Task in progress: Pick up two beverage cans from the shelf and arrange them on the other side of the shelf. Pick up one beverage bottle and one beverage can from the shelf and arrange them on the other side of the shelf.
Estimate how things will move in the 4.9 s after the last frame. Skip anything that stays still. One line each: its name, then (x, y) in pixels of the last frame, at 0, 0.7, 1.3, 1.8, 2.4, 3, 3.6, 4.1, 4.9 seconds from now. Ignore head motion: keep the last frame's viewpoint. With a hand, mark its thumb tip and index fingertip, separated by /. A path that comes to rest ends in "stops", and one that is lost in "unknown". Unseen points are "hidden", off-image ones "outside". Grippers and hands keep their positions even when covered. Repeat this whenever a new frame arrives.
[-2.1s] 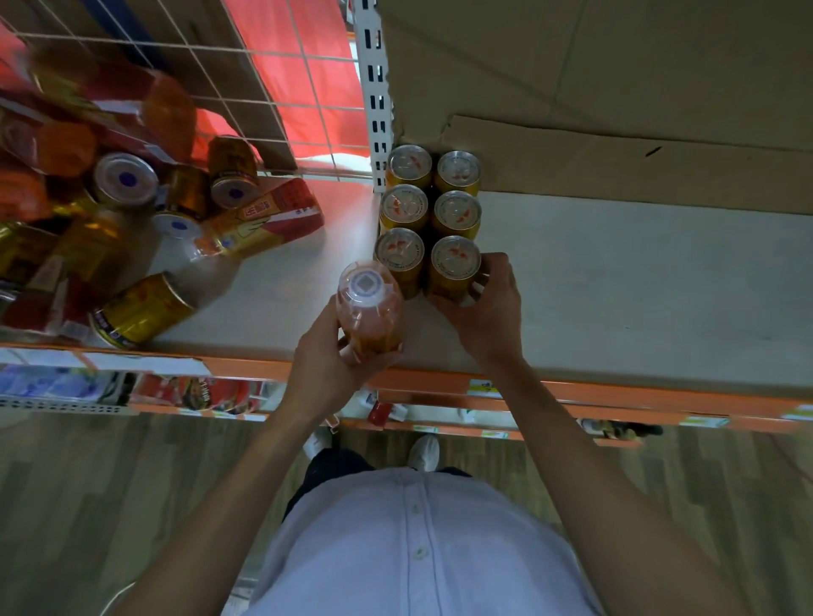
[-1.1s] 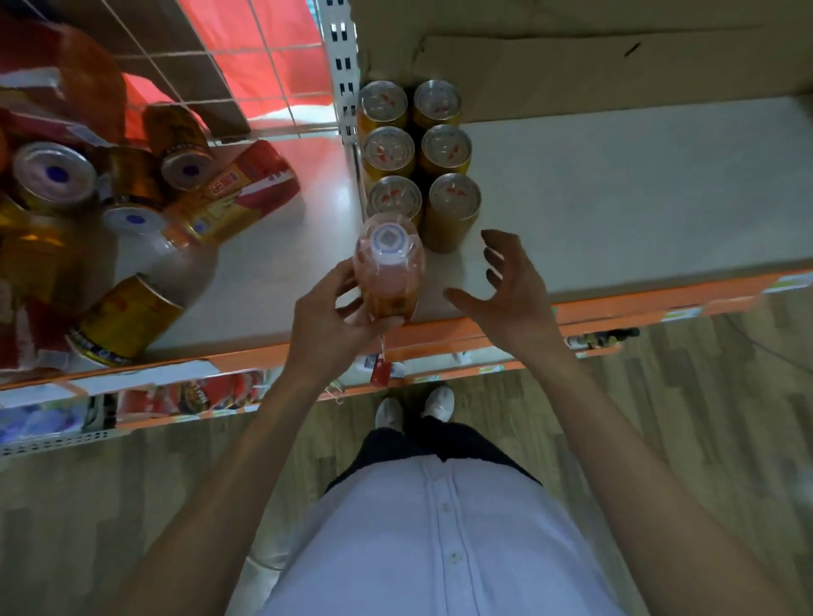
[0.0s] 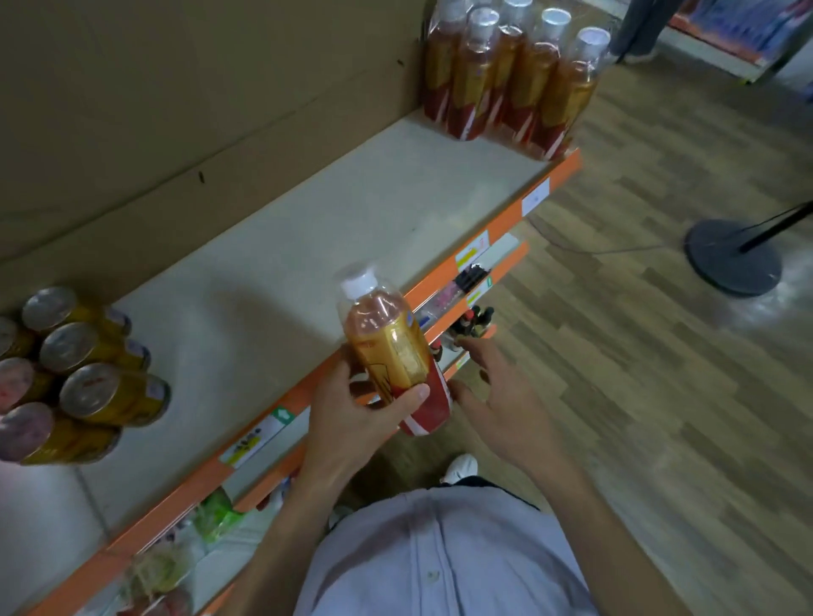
orange drink bottle with red and gold label: (393, 352) (511, 146) (503, 92) (517, 84) (514, 81) (514, 81) (514, 84) hidden hidden
left hand: (428, 393)/(387, 351) (536, 205)/(483, 184) (519, 146)/(481, 116) (530, 125)/(492, 109) (523, 130)/(492, 116) (524, 123)/(490, 119) (553, 248)/(528, 209) (516, 506)/(447, 495) outside
right hand: (451, 383)/(455, 340) (490, 173)/(512, 145) (524, 161)/(516, 119) (542, 188)/(534, 164) (545, 183)/(532, 166) (547, 185)/(532, 164) (563, 209)/(539, 187) (495, 454)/(443, 434) outside

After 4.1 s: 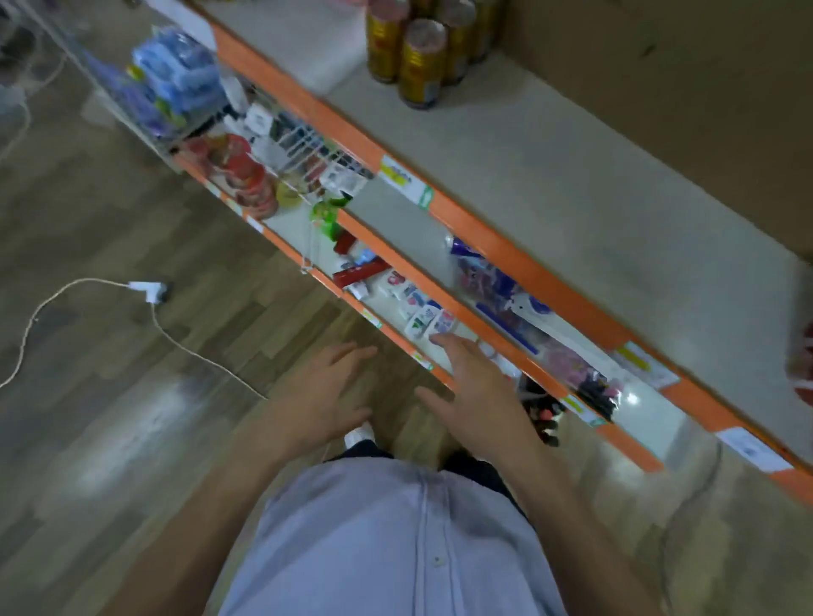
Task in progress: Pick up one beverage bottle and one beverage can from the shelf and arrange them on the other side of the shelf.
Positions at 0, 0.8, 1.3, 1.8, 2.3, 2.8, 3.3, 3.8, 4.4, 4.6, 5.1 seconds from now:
gold beverage can: hidden outside outside outside outside outside outside outside (335, 41) (350, 62) (355, 63)
orange drink bottle with red and gold label: hidden outside outside outside outside outside outside (328, 18) (398, 81) (416, 101) (424, 95)
left hand: (373, 411)/(374, 345) (205, 175)/(196, 136) (179, 39)/(168, 4) outside outside outside outside outside (337, 73)/(344, 36) (353, 96)/(357, 52) (343, 92)/(346, 64)
right hand: (418, 382)/(429, 331) (259, 161)/(261, 130) (224, 35)/(234, 10) outside outside outside outside/(328, 12) (278, 10)/(343, 17) (355, 78)/(403, 86) (368, 100)/(422, 112) (374, 93)/(432, 111)

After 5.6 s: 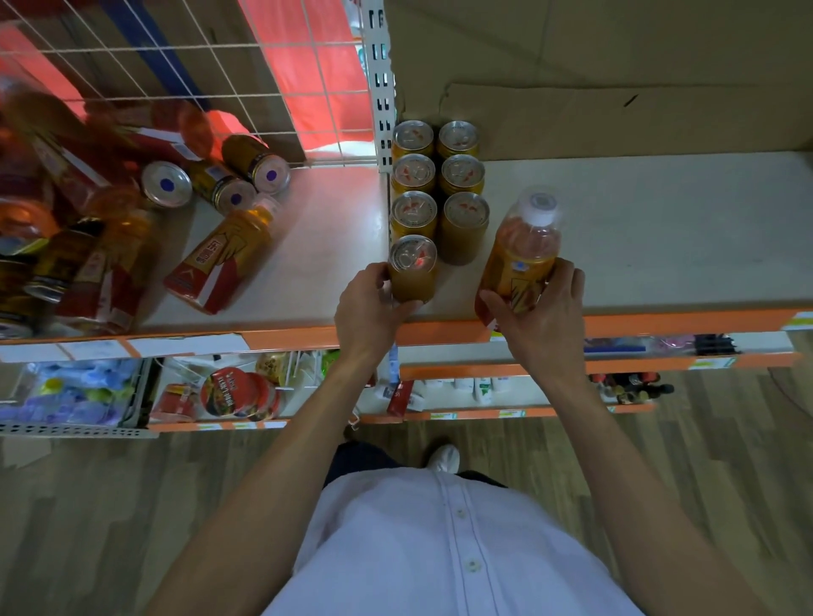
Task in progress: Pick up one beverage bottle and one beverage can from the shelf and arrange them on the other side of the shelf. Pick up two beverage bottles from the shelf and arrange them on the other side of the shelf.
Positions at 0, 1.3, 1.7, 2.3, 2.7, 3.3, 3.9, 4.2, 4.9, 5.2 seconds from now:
orange drink bottle with red and gold label: (520, 260) (553, 280) (759, 275) outside outside outside outside stops
left hand: (420, 299)/(392, 273) (501, 363)/(493, 308) (661, 352)/(666, 294) outside outside outside outside outside outside (795, 472)/(757, 413)
right hand: (482, 296)/(538, 270) (510, 304)/(570, 287) (704, 301)/(767, 297) outside outside outside outside outside outside outside/(802, 398)

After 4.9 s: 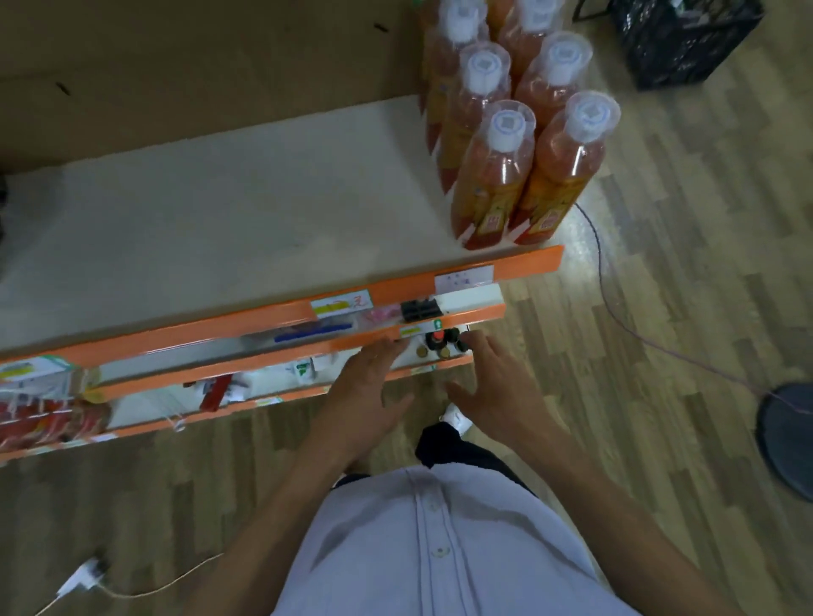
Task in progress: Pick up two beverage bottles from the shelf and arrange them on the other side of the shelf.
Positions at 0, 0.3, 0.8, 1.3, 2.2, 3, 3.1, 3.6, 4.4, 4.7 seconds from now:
left hand: (413, 390)/(408, 335) (266, 476)/(248, 419) outside outside outside outside outside outside outside outside
right hand: (452, 380)/(458, 342) (304, 446)/(302, 394) outside outside outside outside outside outside outside outside

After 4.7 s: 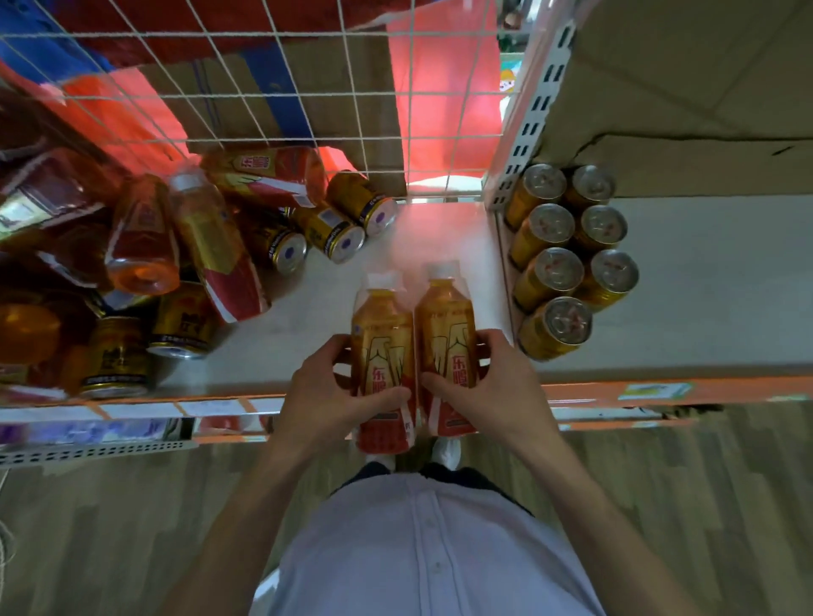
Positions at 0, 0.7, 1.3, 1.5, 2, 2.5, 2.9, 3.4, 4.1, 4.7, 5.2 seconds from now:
orange drink bottle with red and gold label: (446, 352) (607, 488) outside outside outside outside outside outside outside outside outside
orange drink bottle with red and gold label: (382, 366) (550, 483) outside outside outside outside outside outside outside outside outside
left hand: (413, 393)/(372, 346) (532, 508)/(523, 436) outside outside outside outside outside outside outside outside outside
right hand: (420, 373)/(466, 336) (555, 500)/(620, 477) outside outside outside outside outside outside outside outside outside

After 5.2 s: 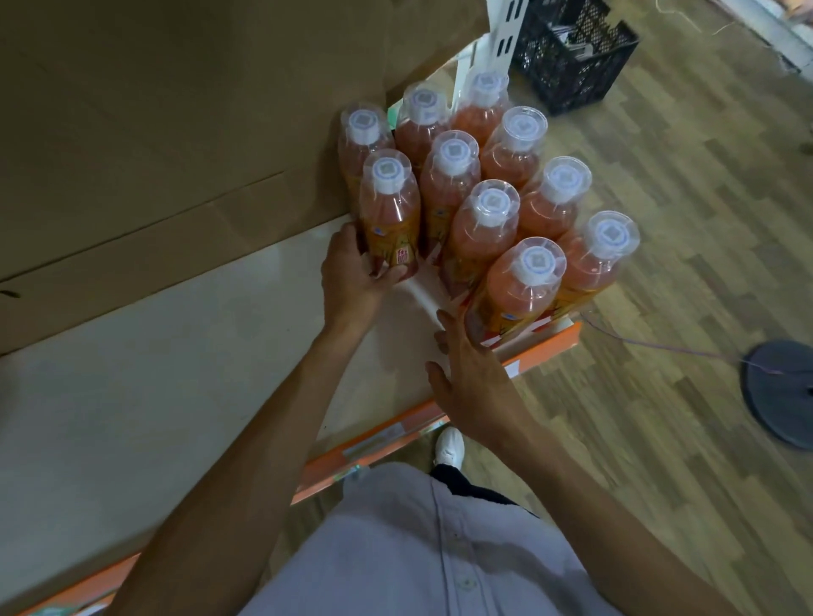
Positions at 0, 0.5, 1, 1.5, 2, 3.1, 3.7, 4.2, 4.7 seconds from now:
left hand: (406, 270)/(371, 235) (410, 268)/(372, 233) (412, 277)/(356, 237) (340, 470)/(299, 411) outside outside outside outside outside
right hand: (430, 360)/(439, 307) (421, 361)/(418, 312) (442, 387)/(437, 336) (390, 436)/(377, 376) outside outside outside outside outside

